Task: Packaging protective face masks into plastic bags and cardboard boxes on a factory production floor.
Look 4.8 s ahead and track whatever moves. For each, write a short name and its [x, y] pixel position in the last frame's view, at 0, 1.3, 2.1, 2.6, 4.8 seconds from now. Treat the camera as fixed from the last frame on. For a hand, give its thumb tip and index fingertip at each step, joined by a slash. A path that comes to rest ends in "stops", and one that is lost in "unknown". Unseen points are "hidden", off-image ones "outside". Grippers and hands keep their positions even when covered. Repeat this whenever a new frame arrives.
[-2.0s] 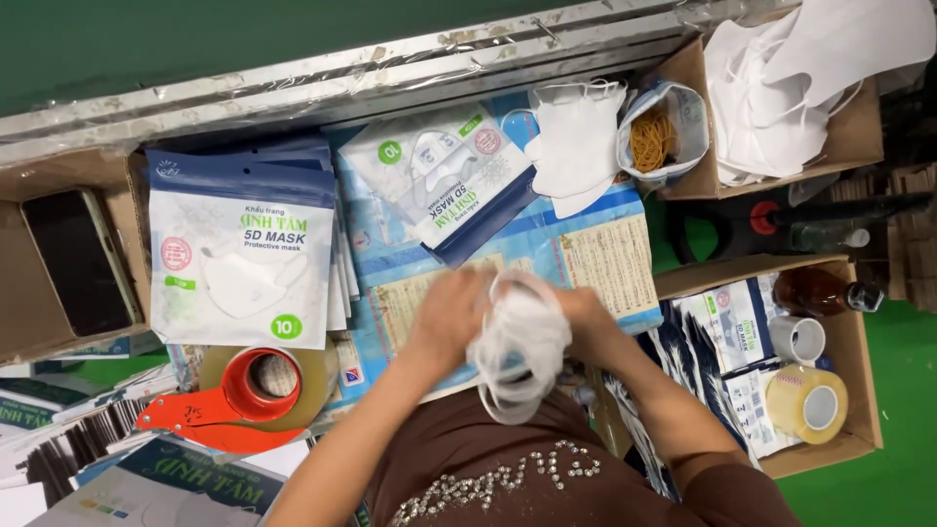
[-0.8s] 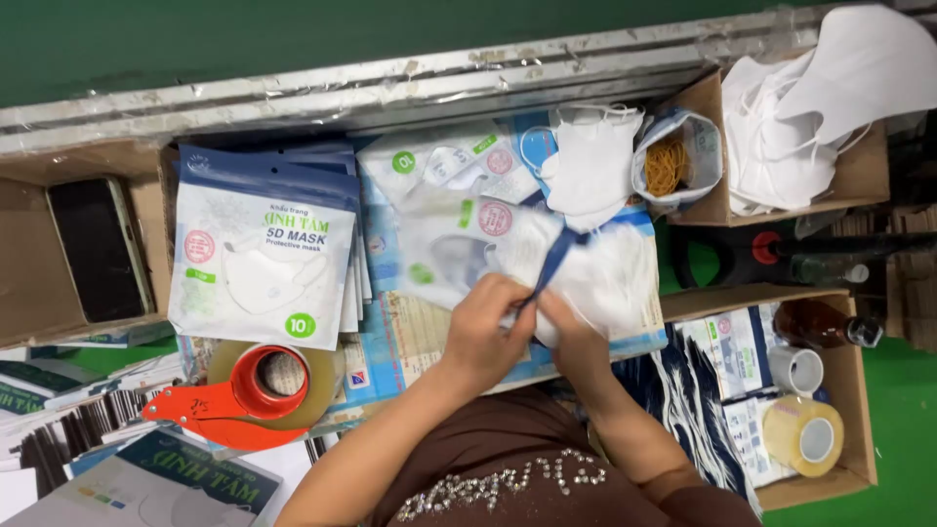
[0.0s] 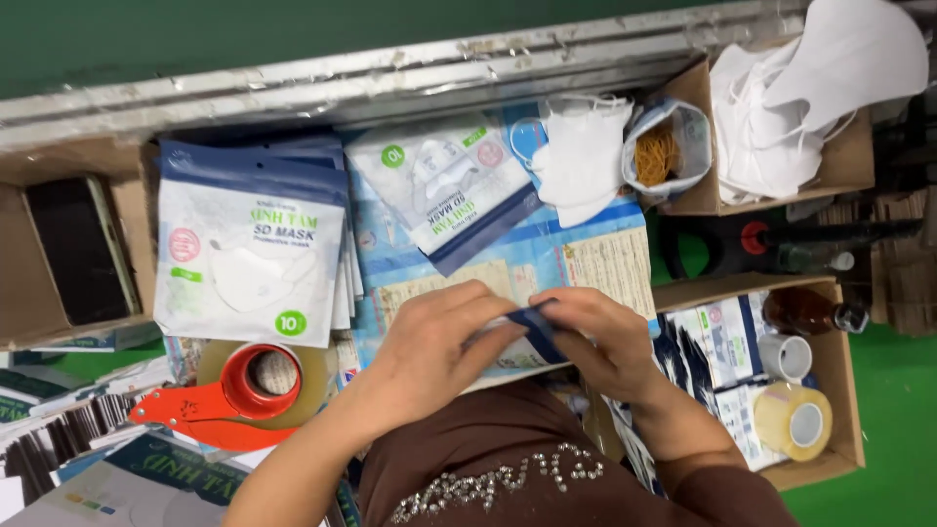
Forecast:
plastic mask bag with blue top: [520, 341] [237, 225] [470, 422] [403, 351] hidden
stack of filled mask bags: [253, 244] [257, 226] [438, 411] [393, 367] hidden
left hand: [519, 345]/[520, 316] [190, 220]/[129, 191] [404, 444]/[330, 316] [356, 372]/[355, 338] unknown
right hand: [543, 329]/[539, 307] [294, 278]/[325, 210] [492, 366]/[477, 306] [492, 375]/[461, 283] [542, 53]/outside

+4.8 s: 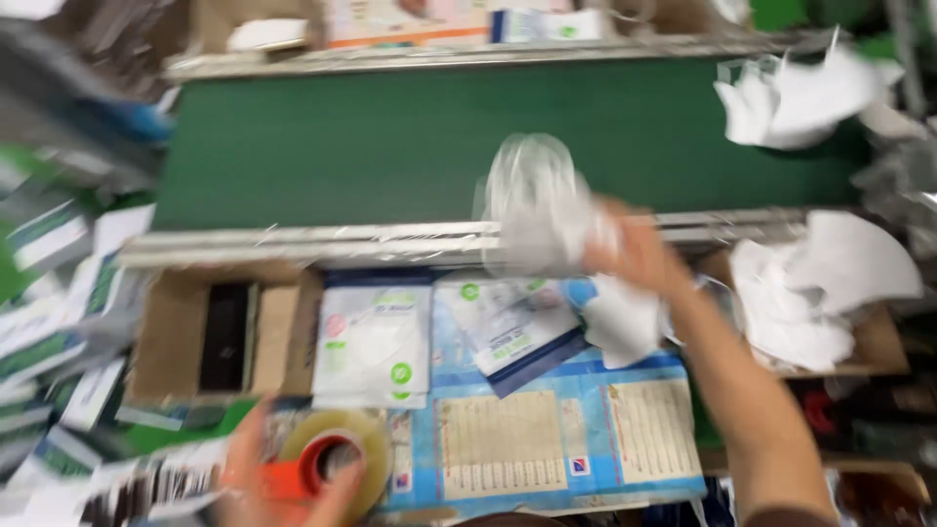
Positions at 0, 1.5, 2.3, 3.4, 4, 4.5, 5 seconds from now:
bundle of white face masks: [539, 212] [503, 406] [555, 468] [593, 389] [559, 391] [517, 434] hidden
plastic mask bag with blue top: [512, 325] [512, 325] [512, 325] [513, 312] [499, 344] [486, 377] [515, 467]
right hand: [585, 254]/[582, 220] [536, 424]/[530, 383] [546, 459]/[537, 425] [572, 411]/[570, 396] [557, 399]/[568, 368] [536, 457]/[540, 445] [572, 489]/[563, 476]

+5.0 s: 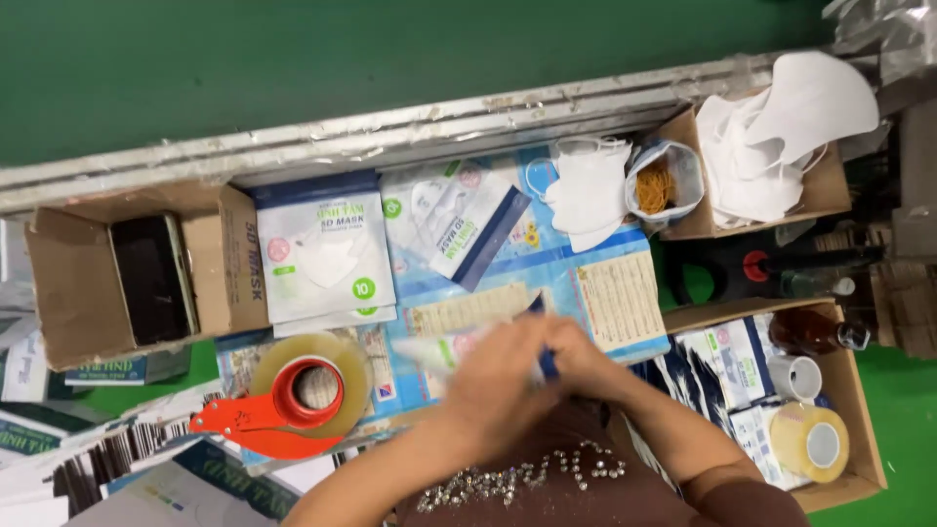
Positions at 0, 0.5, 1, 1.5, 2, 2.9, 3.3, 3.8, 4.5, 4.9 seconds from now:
plastic mask bag with blue top: [468, 351] [508, 355] [499, 345] [292, 238] [316, 244] stops
bundle of white face masks: hidden hidden outside outside outside outside outside outside [468, 228] [463, 340]
left hand: [555, 376]/[549, 320] [510, 342]/[509, 327] [475, 300]/[465, 296] [316, 249]/[270, 228] [434, 270]/[417, 238] [504, 262]/[470, 217] [486, 248]/[456, 217] [477, 244]/[453, 219] [464, 267]/[443, 233] [475, 346]/[466, 314]
right hand: [529, 358]/[520, 347] [524, 347]/[530, 343] [567, 343]/[566, 341] [532, 321]/[524, 305] [518, 146]/[526, 115] [519, 46]/outside [519, 43]/outside outside [524, 250]/[513, 206] [498, 354]/[491, 300]

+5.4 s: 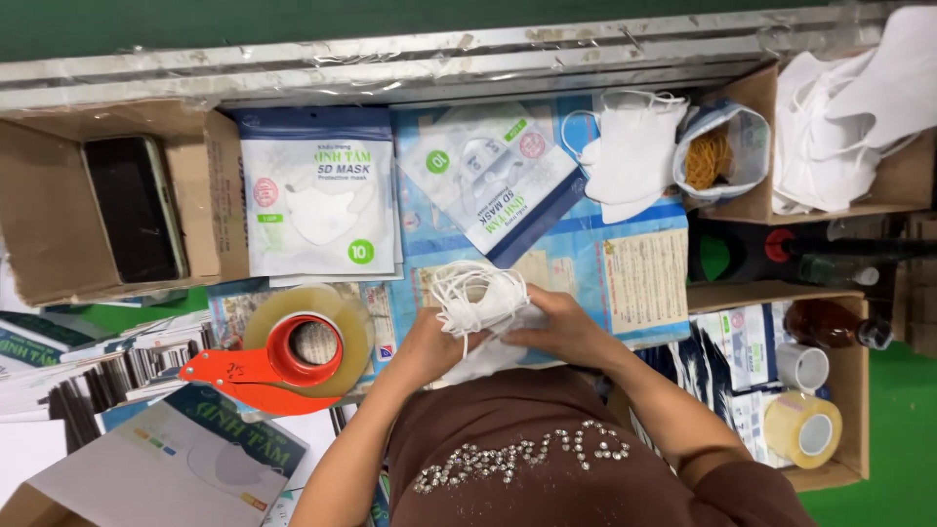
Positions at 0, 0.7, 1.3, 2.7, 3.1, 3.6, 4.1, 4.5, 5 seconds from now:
bundle of white face masks: [480, 312] [492, 285] [522, 276] [598, 239] [588, 253] [623, 324] hidden hidden hidden
plastic mask bag with blue top: [493, 179] [493, 179] [493, 179] [473, 172] [480, 189] [525, 239] [523, 292] [538, 330] [540, 323]
left hand: [491, 327]/[491, 298] [456, 270]/[453, 264] [435, 294]/[505, 286] [518, 220]/[522, 209] [538, 247]/[537, 236] [572, 311]/[549, 280] [588, 359]/[588, 335] [543, 319]/[543, 305] [549, 312]/[539, 301]
right hand: [509, 326]/[503, 287] [527, 295]/[511, 280] [552, 296]/[564, 221] [557, 252]/[554, 232] [549, 271]/[545, 251] [554, 281]/[567, 259] [562, 301]/[556, 295] [569, 323]/[564, 288] [543, 329]/[543, 312]

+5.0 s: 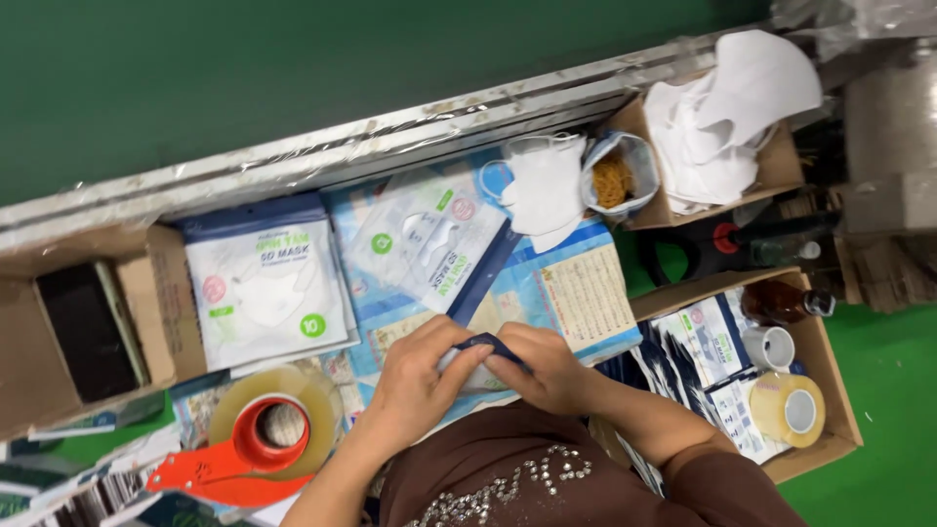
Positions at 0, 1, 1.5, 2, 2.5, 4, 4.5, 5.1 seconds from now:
plastic mask bag with blue top: [480, 366] [443, 386] [443, 370] [268, 273] [258, 284] stops
bundle of white face masks: hidden outside outside outside outside [465, 273] [457, 286] [488, 301]
left hand: [484, 354]/[475, 346] [481, 371]/[465, 358] [427, 348]/[414, 329] [271, 290]/[199, 269] [452, 298]/[403, 255] [460, 282]/[445, 248] [480, 302]/[449, 244] [483, 345]/[456, 299]
right hand: [488, 371]/[487, 355] [489, 377]/[488, 372] [504, 367]/[516, 371] [485, 349]/[486, 343] [446, 219]/[451, 153] [518, 241]/[508, 208] unknown

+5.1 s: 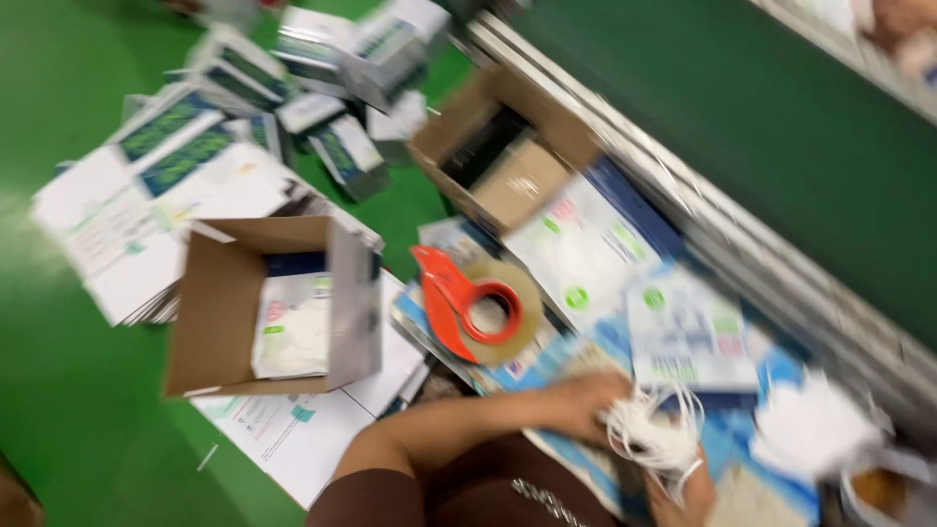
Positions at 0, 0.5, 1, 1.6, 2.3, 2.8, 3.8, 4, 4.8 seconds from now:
bundle of white face masks: [654, 435] [697, 409] [666, 426] [751, 485] [791, 474] [769, 484] hidden hidden hidden
plastic mask bag with blue top: [691, 340] [691, 340] [691, 340] [698, 345] [681, 339] [706, 394] [693, 480] [692, 496] [675, 445]
left hand: [619, 452]/[637, 404] [619, 412]/[629, 430] [602, 470]/[628, 439] [650, 426]/[684, 411] [666, 402]/[678, 397] [700, 460]/[710, 451] [682, 483]/[687, 469] [693, 481]/[672, 466] [663, 425]/[653, 384]
right hand: [655, 468]/[677, 438] [625, 464]/[641, 442] [596, 466]/[622, 444] [671, 478]/[678, 454] [692, 454]/[696, 434] [668, 483]/[676, 454] [682, 507]/[687, 486] [684, 492]/[685, 480] [724, 492]/[728, 496]

